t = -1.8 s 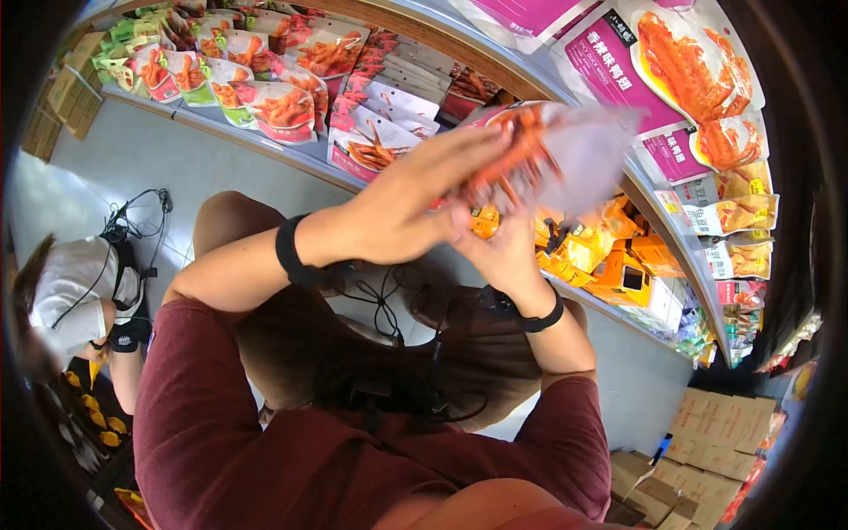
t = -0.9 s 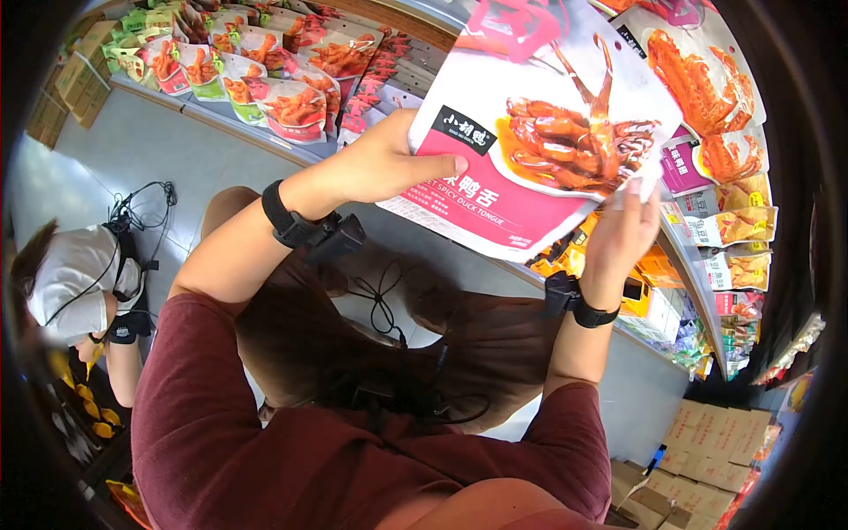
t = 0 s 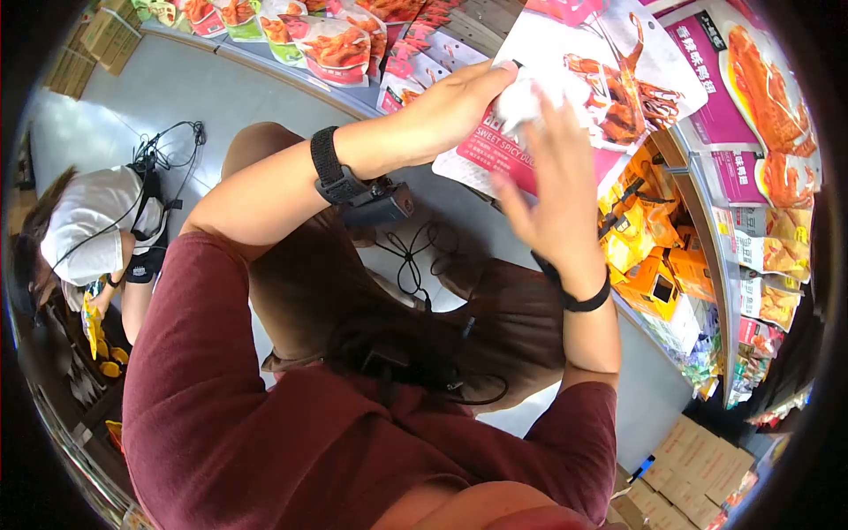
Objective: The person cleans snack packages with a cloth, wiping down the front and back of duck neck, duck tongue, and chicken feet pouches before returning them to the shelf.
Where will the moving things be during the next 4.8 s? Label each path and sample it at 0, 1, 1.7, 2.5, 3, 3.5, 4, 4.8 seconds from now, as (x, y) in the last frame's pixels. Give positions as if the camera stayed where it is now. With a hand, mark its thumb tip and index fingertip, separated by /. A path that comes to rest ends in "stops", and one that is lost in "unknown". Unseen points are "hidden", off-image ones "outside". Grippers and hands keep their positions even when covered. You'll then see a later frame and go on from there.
pink and white duck tongue pouch: (576, 99) (586, 64) (573, 47) (594, 91) (566, 45) (547, 23) (579, 18) (551, 20)
crumpled white cloth: (527, 101) (565, 103) (511, 117) (585, 104) (593, 121) (606, 140) (645, 159) (631, 186)
left hand: (509, 74)/(525, 83) (503, 59)/(526, 66) (478, 23)/(502, 29) (518, 82)/(532, 79) (471, 9)/(499, 15) outside (484, 35)/(501, 6) (483, 15)/(510, 21)
right hand: (501, 177)/(525, 128) (527, 168)/(579, 113) (499, 178)/(532, 135) (543, 141)/(590, 105) (572, 154)/(588, 133) (584, 156)/(620, 138) (625, 165)/(656, 163) (609, 200)/(640, 154)

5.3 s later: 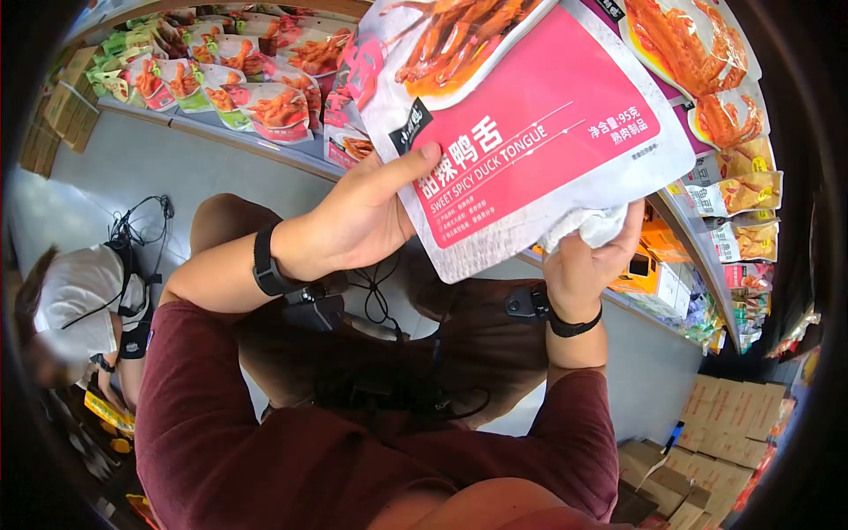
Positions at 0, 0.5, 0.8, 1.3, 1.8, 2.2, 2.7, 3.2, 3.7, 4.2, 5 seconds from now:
pink and white duck tongue pouch: (504, 106) (492, 179) (447, 209) (449, 189) (452, 197) (455, 201) (453, 207) (421, 205) (427, 209) (423, 206) (407, 165)
crumpled white cloth: (587, 227) (562, 211) (485, 200) (516, 174) (513, 175) (505, 177) (516, 161) (451, 191) (456, 168) (462, 175) (479, 200)
left hand: (423, 134)/(459, 128) (451, 223)/(442, 232) (465, 195)/(447, 201) (432, 177)/(444, 176) (440, 169)/(441, 186) (427, 152)/(416, 148) (425, 145)/(421, 142) (427, 156)/(430, 151) (425, 163)/(423, 157) (419, 164)/(427, 151) (401, 113)/(408, 108)
right hand: (559, 227)/(608, 162) (533, 229)/(564, 190) (469, 217)/(482, 190) (503, 185)/(518, 164) (500, 191)/(514, 167) (492, 193)/(504, 170) (496, 173)/(505, 154) (468, 212)/(457, 191) (462, 188)/(454, 168) (461, 192)/(450, 179) (479, 209)/(472, 196)

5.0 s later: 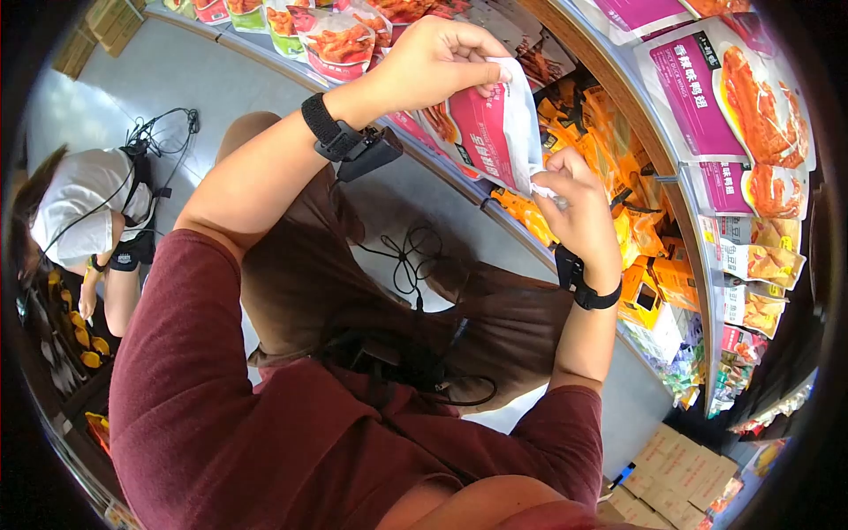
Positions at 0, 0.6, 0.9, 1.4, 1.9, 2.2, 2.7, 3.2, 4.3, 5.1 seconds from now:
pink and white duck tongue pouch: (488, 130) (516, 151) (471, 120) (473, 140) (544, 142) (539, 129) (496, 150) stops
crumpled white cloth: (546, 187) (629, 194) (600, 195) hidden hidden hidden (574, 191) (556, 193) (417, 157) (420, 158)
left hand: (504, 77)/(510, 74) (497, 78)/(501, 74) (493, 78)/(497, 74) (505, 106)/(511, 106) (450, 116)/(434, 81) (472, 104)/(488, 90) (416, 86)/(437, 67) (421, 81)/(434, 79) (421, 96)/(434, 95) (426, 108)/(438, 107)
right hand: (543, 196)/(540, 181) (635, 195)/(629, 180) (604, 178)/(600, 181) (515, 177)/(521, 176) (574, 191)/(585, 187) (589, 185)/(595, 175) (555, 188)/(572, 193) (535, 191)/(554, 195) (416, 161)/(413, 128) (417, 163)/(416, 131)

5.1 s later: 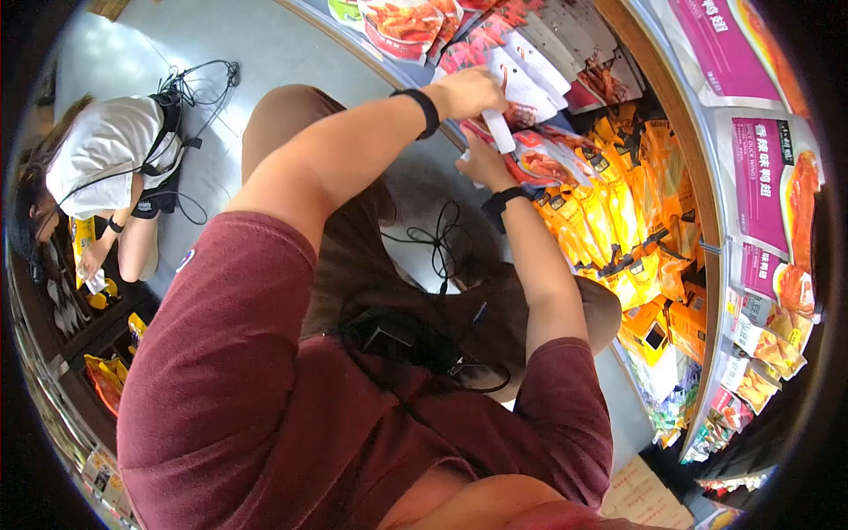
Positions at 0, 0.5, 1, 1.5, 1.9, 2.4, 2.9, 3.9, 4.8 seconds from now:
pink and white duck tongue pouch: hidden hidden (536, 75) (519, 80) (551, 55) (643, 139) (659, 87) (669, 57) (678, 50)
crumpled white cloth: (465, 156) (498, 159) (554, 121) (560, 100) (621, 130) (705, 239) (737, 254) (733, 266) (751, 246)
left hand: (483, 109)/(496, 110) (493, 108)/(495, 109) (486, 111)/(508, 86) (473, 100)/(485, 82) (506, 71)/(472, 17) (579, 157)/(592, 115) (636, 74)/(638, 53) (615, 11)/(649, 54) (636, 44)/(636, 44)
right hand: (461, 162)/(466, 127) (493, 165)/(486, 145) (544, 116)/(553, 94) (551, 90)/(558, 81) (627, 110)/(632, 103) (729, 232)/(751, 226) (744, 274)/(749, 272) (726, 242)/(750, 254) (764, 240)/(772, 233)

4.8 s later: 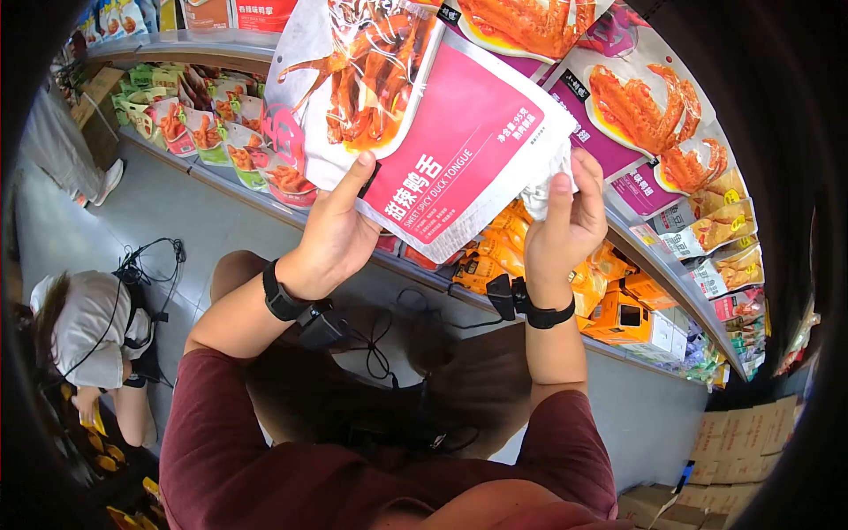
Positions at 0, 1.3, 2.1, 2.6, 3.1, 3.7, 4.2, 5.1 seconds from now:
pink and white duck tongue pouch: (417, 117) (392, 113) (398, 122) (384, 125) (384, 122) (404, 138) (413, 148) (392, 137)
crumpled white cloth: (547, 188) (535, 218) (504, 211) (450, 227) (440, 228) (401, 264) (505, 185) (439, 216)
left hand: (364, 150)/(389, 137) (318, 132)/(336, 101) (324, 130)/(333, 102) (322, 131)/(344, 111) (321, 133)/(343, 116) (345, 143)/(375, 135) (357, 152)/(383, 144) (331, 141)/(352, 130)
right hand: (554, 174)/(561, 162) (540, 224)/(557, 211) (510, 214)/(515, 196) (452, 229)/(462, 199) (415, 248)/(448, 202) (405, 275)/(399, 249) (503, 186)/(517, 168) (428, 205)/(434, 186)

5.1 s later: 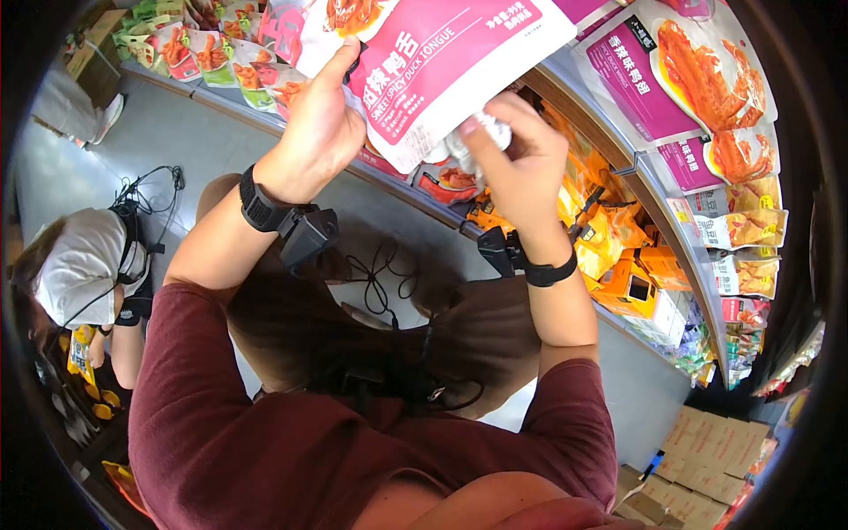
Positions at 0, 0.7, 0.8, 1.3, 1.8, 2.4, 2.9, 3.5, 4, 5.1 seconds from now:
pink and white duck tongue pouch: (424, 46) (440, 48) (440, 42) (418, 36) (427, 32) (406, 51) (440, 85) (459, 91) (520, 88) (503, 89)
crumpled white cloth: (477, 138) (602, 111) (601, 108) (469, 159) (531, 145) (468, 170) (491, 164) (488, 163) (535, 138) (509, 133)
left hand: (349, 40)/(376, 33) (394, 62)/(402, 42) (395, 65)/(403, 44) (370, 48)/(371, 26) (368, 39)/(377, 16) (324, 18)/outside (385, 79)/(389, 65) (409, 73)/(408, 70) (394, 115)/(394, 92) (377, 132)/(384, 107)
right hand: (465, 123)/(474, 102) (579, 91)/(589, 79) (580, 89)/(591, 77) (470, 135)/(476, 121) (540, 113)/(548, 99) (469, 156)/(477, 146) (475, 149)/(488, 131) (477, 115)/(482, 107) (550, 97)/(565, 97) (510, 110)/(525, 110)

